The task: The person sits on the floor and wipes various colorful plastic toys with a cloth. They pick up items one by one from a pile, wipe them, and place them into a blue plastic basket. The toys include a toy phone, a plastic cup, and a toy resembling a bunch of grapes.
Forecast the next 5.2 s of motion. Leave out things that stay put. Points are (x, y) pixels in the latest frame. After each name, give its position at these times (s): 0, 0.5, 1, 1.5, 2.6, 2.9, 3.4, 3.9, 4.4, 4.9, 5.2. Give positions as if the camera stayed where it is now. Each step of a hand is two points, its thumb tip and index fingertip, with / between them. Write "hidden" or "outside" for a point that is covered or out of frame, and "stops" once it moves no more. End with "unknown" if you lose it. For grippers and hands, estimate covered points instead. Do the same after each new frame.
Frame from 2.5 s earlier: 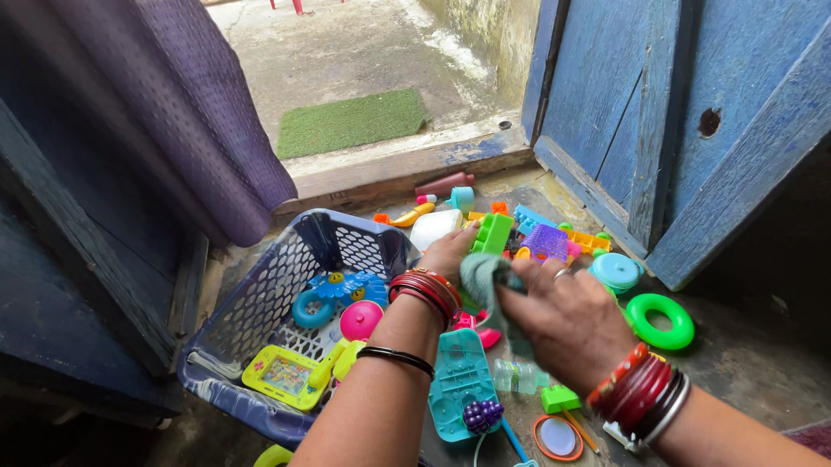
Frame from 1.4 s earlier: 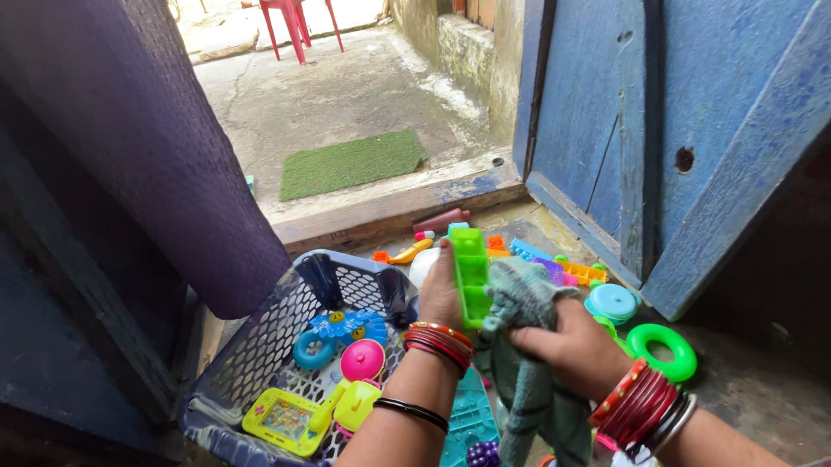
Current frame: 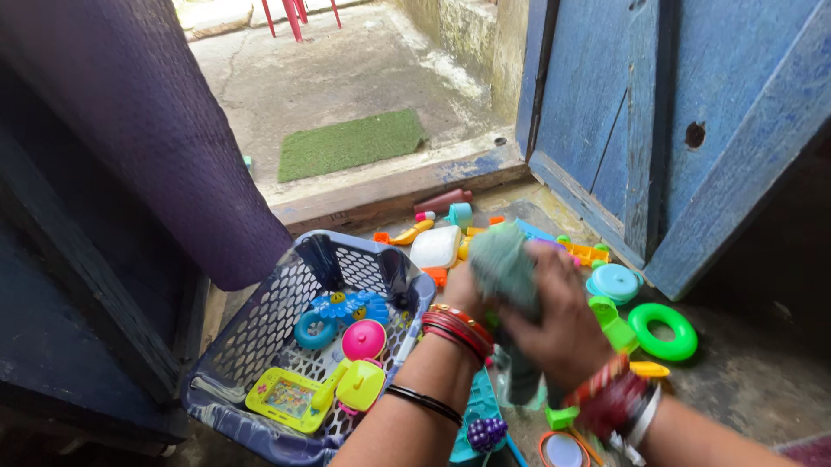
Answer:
long green building block: hidden (485, 223) (509, 250) (556, 284) (492, 223) (561, 302) (539, 289) (478, 253) (496, 264) (497, 255) (506, 259)
grey-green striped cloth: (506, 285) (512, 282) (548, 245) (586, 237) (512, 287) (584, 258) (558, 282) (505, 310) (519, 315) (524, 327) (530, 348)
left hand: (486, 238)/(510, 241) (474, 231)/(495, 230) (490, 221)/(516, 219) (532, 243)/(548, 243) (482, 229)/(509, 231) (539, 262)/(546, 262) (524, 254)/(545, 263) (458, 234)/(482, 230) (472, 233)/(499, 231) (471, 228)/(500, 225) (482, 225)/(501, 216)
right hand: (493, 304)/(507, 255) (494, 294)/(507, 249) (521, 248)/(533, 217) (567, 214)/(573, 209) (500, 283)/(520, 239) (576, 229)/(577, 248) (550, 248)/(551, 241) (495, 299)/(503, 268) (512, 292)/(516, 266) (521, 280)/(522, 273) (521, 269)/(527, 255)

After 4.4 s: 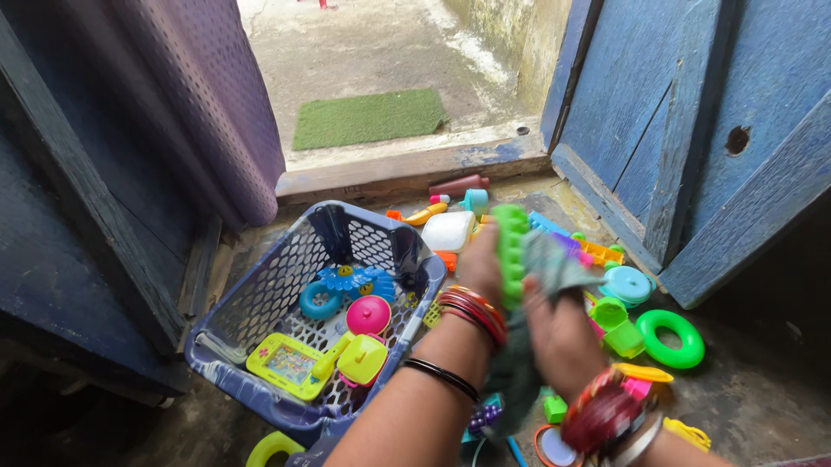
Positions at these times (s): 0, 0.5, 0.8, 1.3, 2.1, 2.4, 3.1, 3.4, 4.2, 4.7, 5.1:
long green building block: (510, 253) (517, 241) (527, 245) (515, 246) (532, 264) (545, 319) (561, 310) (438, 255) (339, 375) (335, 372) (325, 370)
grey-green striped cloth: (535, 305) (538, 318) (543, 339) (548, 359) (552, 291) (563, 327) (587, 293) (569, 291) (493, 348) (501, 345) (525, 341)
left hand: (489, 220)/(516, 220) (491, 214)/(521, 214) (504, 212)/(522, 205) (501, 213)/(517, 204) (517, 233)/(527, 225) (546, 258)/(557, 249) (555, 266)/(569, 280) (421, 219)/(446, 229) (331, 362)/(319, 361) (333, 370)/(315, 362) (365, 338)/(363, 331)
right hand: (532, 281)/(535, 256) (540, 270)/(540, 264) (542, 259)/(547, 246) (526, 287)/(524, 275) (552, 253)/(570, 235) (561, 232)/(584, 217) (584, 236)/(605, 222) (564, 252)/(586, 231) (475, 303)/(491, 271) (484, 304)/(502, 267) (518, 300)/(535, 267)

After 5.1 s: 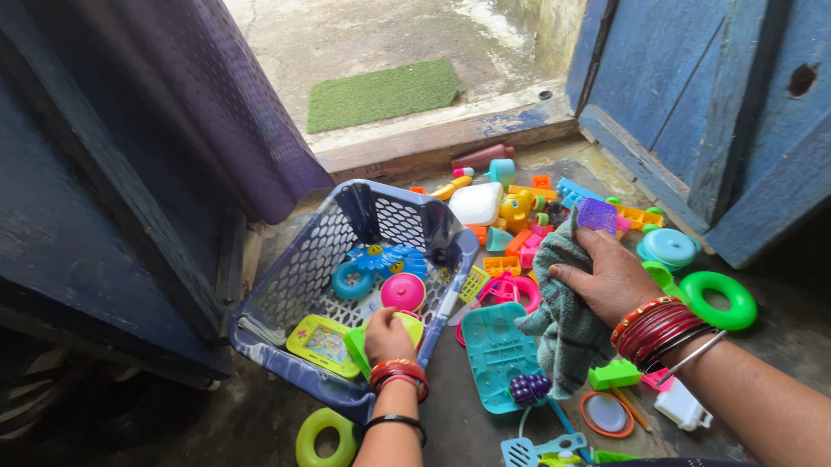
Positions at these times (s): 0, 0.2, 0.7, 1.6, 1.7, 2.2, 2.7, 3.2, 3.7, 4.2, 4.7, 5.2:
grey-green striped cloth: (562, 311) (585, 312) (571, 297) (675, 295) (678, 308) (662, 308) (631, 319) (654, 303) (654, 304) (661, 303) (653, 282) (654, 296)
purple toy grapes: (528, 388) (528, 388) (551, 347) (638, 187) (646, 188) (634, 199) (628, 195) (616, 186) (582, 197) (584, 189) (624, 187) (619, 187)
left hand: (395, 316)/(392, 310) (449, 311)/(447, 307) (523, 382)/(520, 359) (575, 172)/(598, 174) (571, 165)/(596, 174) (585, 159)/(582, 198) (607, 163)/(592, 183) (562, 154)/(572, 179) (539, 163)/(565, 180) (534, 167)/(573, 168) (570, 176)/(589, 174) (588, 199)/(588, 165)
right hand: (553, 270)/(569, 234) (577, 275)/(595, 246) (568, 268)/(582, 232) (646, 203)/(650, 153) (639, 226)/(625, 178) (623, 233)/(622, 193) (639, 185)/(607, 218) (661, 181)/(616, 200) (633, 214)/(623, 188) (650, 210)/(627, 181) (612, 221)/(633, 174) (623, 218)/(629, 179)

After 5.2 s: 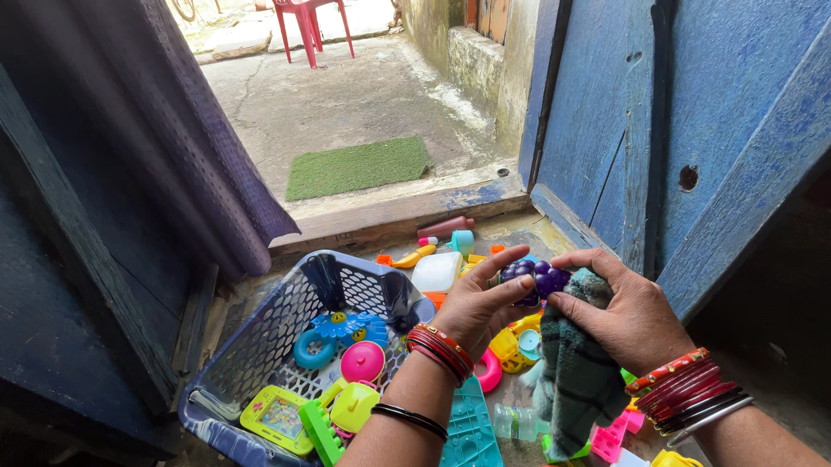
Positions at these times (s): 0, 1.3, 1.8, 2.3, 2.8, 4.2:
grey-green striped cloth: (579, 370) (593, 377) (570, 334) (566, 321) (570, 299) (596, 371)
purple toy grapes: (534, 280) (529, 292) (560, 313) (555, 299) (535, 278) (579, 343)
left hand: (524, 281)/(527, 250) (530, 317)/(539, 261) (574, 332)/(571, 290) (581, 326)/(561, 269) (535, 276)/(532, 253) (558, 298)/(584, 301)
right hand: (551, 299)/(556, 266) (557, 321)/(544, 271) (600, 265)/(573, 235) (598, 267)/(582, 242) (593, 263)/(595, 230) (597, 242)/(565, 255)

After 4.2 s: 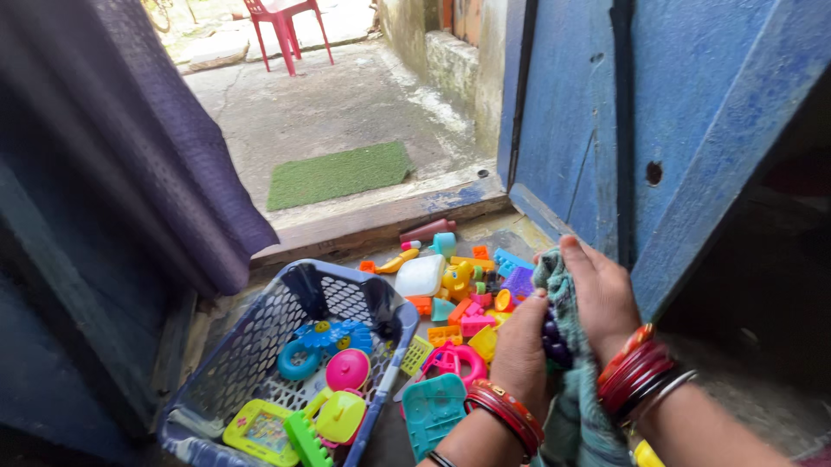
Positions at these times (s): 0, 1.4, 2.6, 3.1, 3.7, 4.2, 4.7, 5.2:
grey-green striped cloth: (571, 363) (537, 362) (549, 344) (527, 356) (543, 360) (563, 347) (494, 349) (502, 367)
purple toy grapes: (554, 337) (526, 311) (543, 283) (536, 293) (527, 304) (538, 318) hidden hidden
left hand: (533, 295)/(558, 296) (508, 284)/(526, 294) (531, 270)/(541, 283) (515, 282)/(533, 298) (507, 276)/(522, 285) (512, 287)/(538, 299) (471, 276)/(490, 280) (478, 265)/(498, 288)
right hand: (566, 239)/(538, 252) (550, 280)/(542, 268) (557, 257)/(525, 254) (523, 273)/(522, 274) (560, 262)/(530, 260) (557, 267)/(527, 273) (487, 304)/(488, 284) (504, 301)/(512, 279)

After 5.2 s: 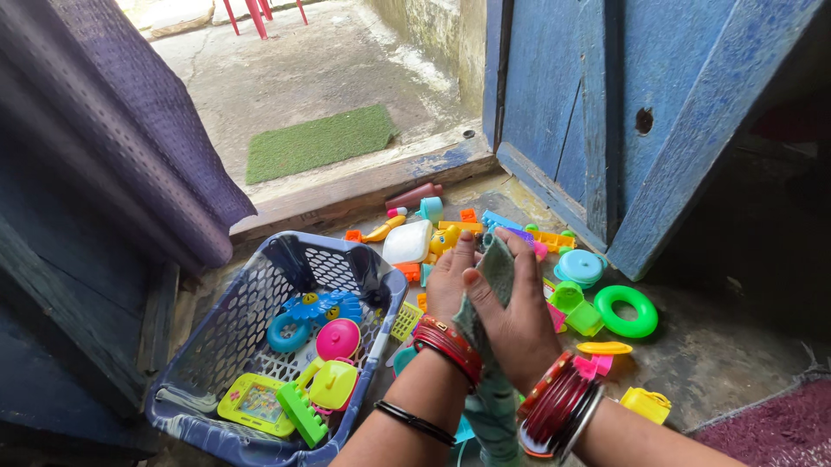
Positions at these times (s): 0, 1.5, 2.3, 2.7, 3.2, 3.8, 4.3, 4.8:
grey-green striped cloth: (486, 337) (507, 343) (541, 320) (526, 356) (551, 375) (581, 394) (581, 396) (561, 395)
purple toy grapes: hidden (488, 273) (486, 256) (503, 258) (524, 283) (552, 298) (548, 299) (531, 291)
left hand: (459, 231)/(481, 255) (452, 235)/(488, 249) (449, 235)/(459, 232) (458, 246)/(483, 230) (499, 293)/(507, 255) (537, 323)/(547, 273) (533, 327)/(555, 278) (512, 322)/(523, 266)
right hand: (486, 268)/(495, 244) (522, 249)/(495, 261) (574, 227)/(579, 221) (533, 279)/(538, 253) (570, 309)/(574, 277) (599, 311)/(596, 288) (602, 307)/(594, 288) (581, 317)/(582, 286)

